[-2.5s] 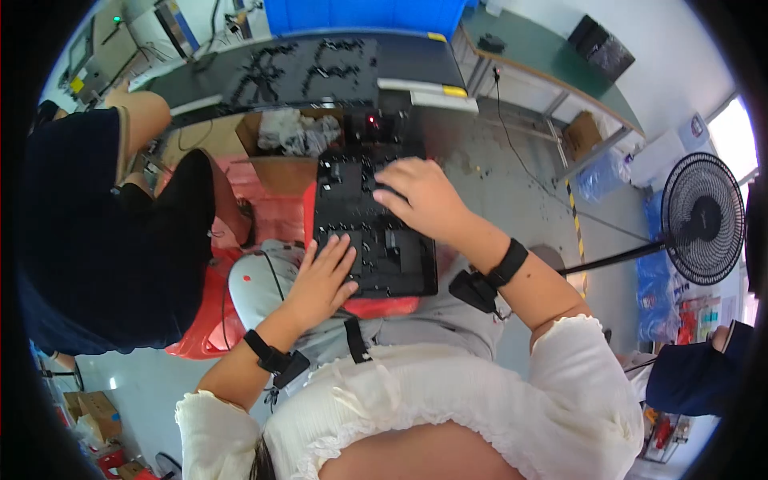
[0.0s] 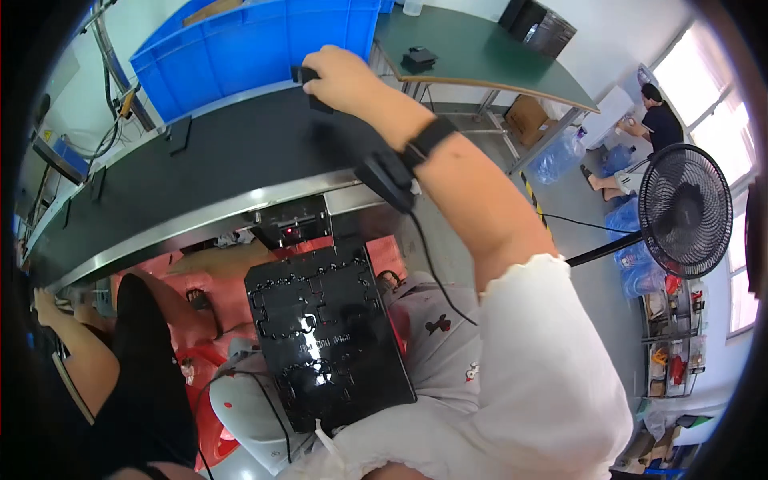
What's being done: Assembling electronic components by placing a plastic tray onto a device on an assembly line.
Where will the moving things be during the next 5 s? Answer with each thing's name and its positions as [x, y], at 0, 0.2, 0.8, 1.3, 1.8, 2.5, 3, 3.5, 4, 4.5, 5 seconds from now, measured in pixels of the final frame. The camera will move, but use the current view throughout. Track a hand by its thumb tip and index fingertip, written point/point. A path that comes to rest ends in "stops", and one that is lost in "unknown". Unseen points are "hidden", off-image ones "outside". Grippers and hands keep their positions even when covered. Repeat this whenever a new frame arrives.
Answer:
black plastic tray: hidden hidden [65, 301] [65, 301] [65, 301] [65, 301] [65, 301] [65, 301] [65, 301] [289, 203] [333, 345]
small flat black component: [314, 86] [326, 158] [336, 294] [345, 289] [340, 294] [340, 294] [340, 294] [340, 294] [340, 294] [340, 294] hidden
small flat black component: [179, 136] [179, 136] [227, 124] [275, 315] [278, 314] [281, 313] [281, 313] [281, 313] [281, 313] [281, 313] hidden
small flat black component: [98, 184] [98, 184] [98, 184] [98, 184] [98, 184] [288, 99] [369, 365] [360, 367] [371, 368] [371, 368] hidden
small flat black component: [66, 214] [66, 214] [66, 214] [66, 214] [66, 214] [191, 129] [291, 289] [311, 401] hidden hidden hidden
right hand: [296, 104]/[304, 76] [302, 179]/[303, 152] [353, 291]/[316, 268] [349, 322]/[341, 301] [283, 235]/[276, 220] [298, 99]/[286, 88] [370, 355]/[358, 334] [379, 392]/[364, 374] [329, 310]/[323, 282] [341, 228]/[322, 203] [290, 416]/[297, 399]

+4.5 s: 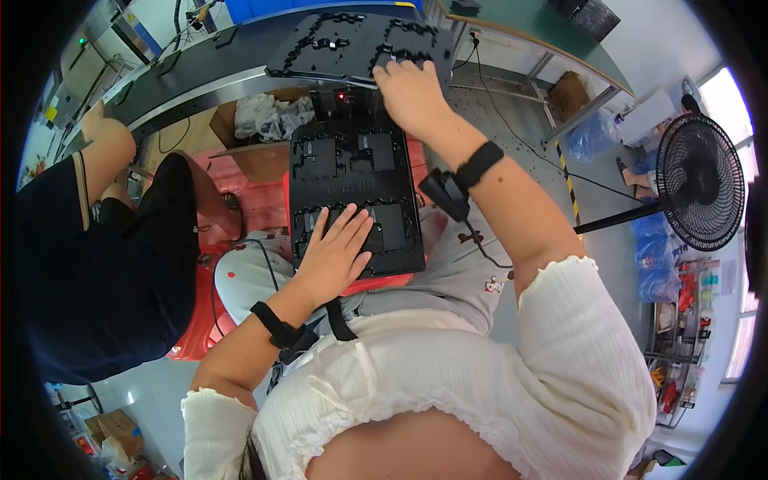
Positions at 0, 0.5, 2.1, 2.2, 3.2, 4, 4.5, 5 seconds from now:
black plastic tray: [360, 48] [361, 181] [350, 200] stops
small flat black component: [224, 37] [224, 37] [433, 2] outside hidden [377, 151] [377, 151] hidden
small flat black component: [168, 62] [168, 62] [347, 17] [350, 18] hidden [319, 155] stops
small flat black component: [122, 92] [122, 92] [122, 92] [122, 92] [122, 92] [402, 15] [384, 228] [386, 223]
small flat black component: hidden hidden [177, 48] [177, 48] [177, 48] [306, 26] [320, 243] [328, 232]
left hand: [364, 256]/[370, 219] [285, 221]/[292, 211] [351, 27]/[352, 8] [353, 26]/[354, 8] [321, 188]/[322, 154] [318, 31]/[314, 13] [327, 260]/[327, 212] [327, 258]/[331, 225]
right hand: [391, 97]/[379, 76] [296, 246]/[309, 236] [418, 2]/[430, 2] outside [365, 183]/[373, 173] [408, 21]/[408, 11] [385, 245]/[371, 222] [353, 160]/[346, 134]

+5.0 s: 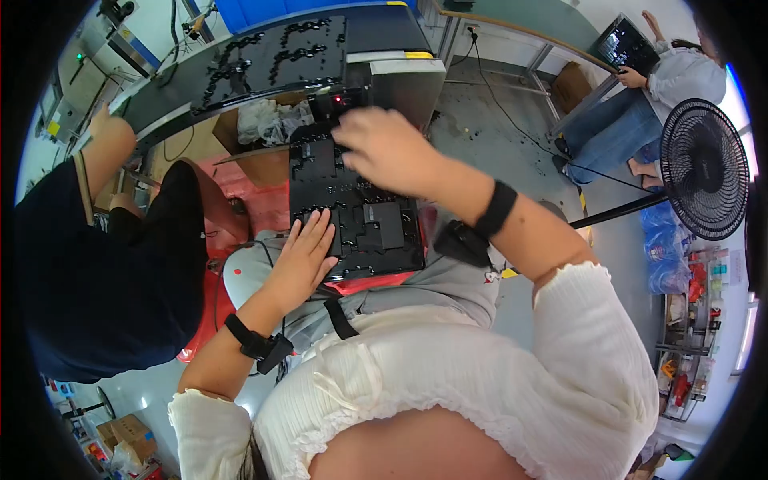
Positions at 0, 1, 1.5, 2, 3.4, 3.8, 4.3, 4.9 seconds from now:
black plastic tray: [274, 62] [352, 203] stops
small flat black component: hidden outside outside outside [382, 147] [379, 173] [378, 150] [378, 150]
small flat black component: hidden [175, 39] [175, 39] [175, 39] [319, 139] [319, 144] [320, 150] [320, 156]
small flat black component: hidden hidden [270, 12] [270, 12] [270, 12] [270, 12] [270, 12] [358, 31]
small flat black component: hidden hidden hidden hidden [195, 43] [195, 43] [195, 43] [306, 26]
left hand: [330, 260]/[332, 228] [296, 186]/[297, 180] [283, 228]/[271, 215] [216, 105]/[215, 82] [316, 178]/[314, 141] [323, 182]/[321, 155] [317, 144]/[320, 111] [320, 36]/[314, 19]
right hand: [350, 163]/[341, 138] [372, 235]/[370, 183] [381, 181]/[375, 146] [328, 24]/outside [369, 182]/[368, 167] [376, 195]/[372, 165] [348, 10]/outside [404, 48]/[399, 40]

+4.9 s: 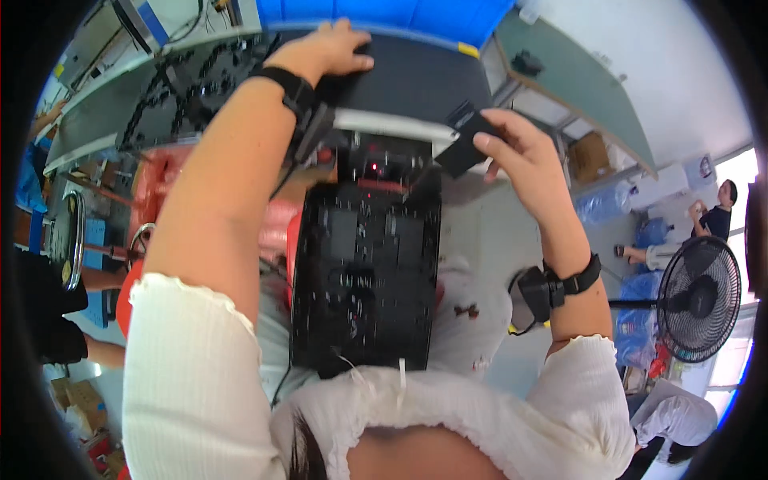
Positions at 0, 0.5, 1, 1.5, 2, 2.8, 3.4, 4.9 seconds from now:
black plastic tray: [192, 90] [192, 90] [192, 90] [192, 90] [450, 163] [375, 273] [381, 266] [381, 266]
small flat black component: [464, 142] [404, 327] [401, 330] [400, 336] [400, 336] hidden hidden hidden
small flat black component: [358, 50] [375, 305] [337, 342] [329, 337] [329, 337] hidden hidden hidden
left hand: [368, 63]/[365, 37] [364, 300]/[362, 229] [341, 340]/[343, 311] [296, 325]/[280, 294] [277, 327]/[256, 308] [262, 311]/[236, 291] [226, 323]/[217, 314] [239, 335]/[231, 326]
right hand: [481, 140]/[475, 122] [397, 331]/[401, 302] [397, 347]/[401, 320] [445, 213]/[448, 165] [434, 239]/[448, 218] [365, 298]/[361, 259] [359, 300]/[374, 254] [369, 266]/[378, 234]

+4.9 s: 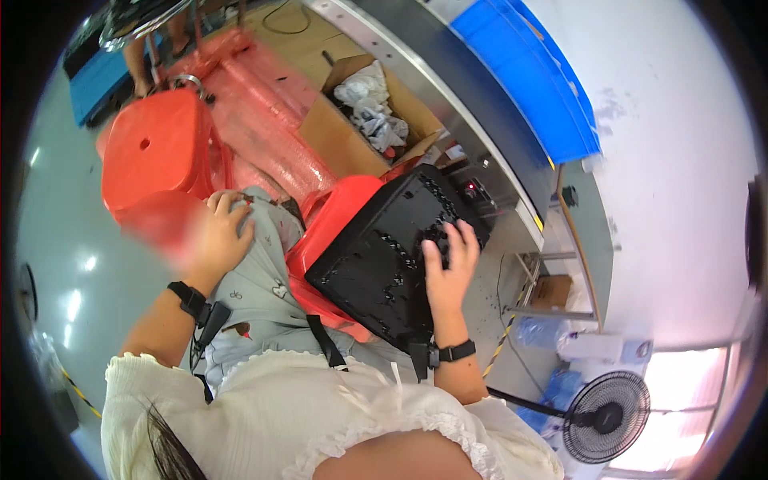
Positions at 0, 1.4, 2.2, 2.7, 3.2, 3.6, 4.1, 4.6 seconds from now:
black plastic tray: [396, 258] [397, 251] [383, 238] [382, 244] [387, 242] stops
right hand: [425, 246]/[448, 228] [459, 248]/[457, 251] [445, 244]/[441, 248] [442, 249]/[444, 246] [446, 247]/[447, 246] [445, 250]/[457, 243] [446, 250]/[454, 247] [449, 250]/[451, 248]

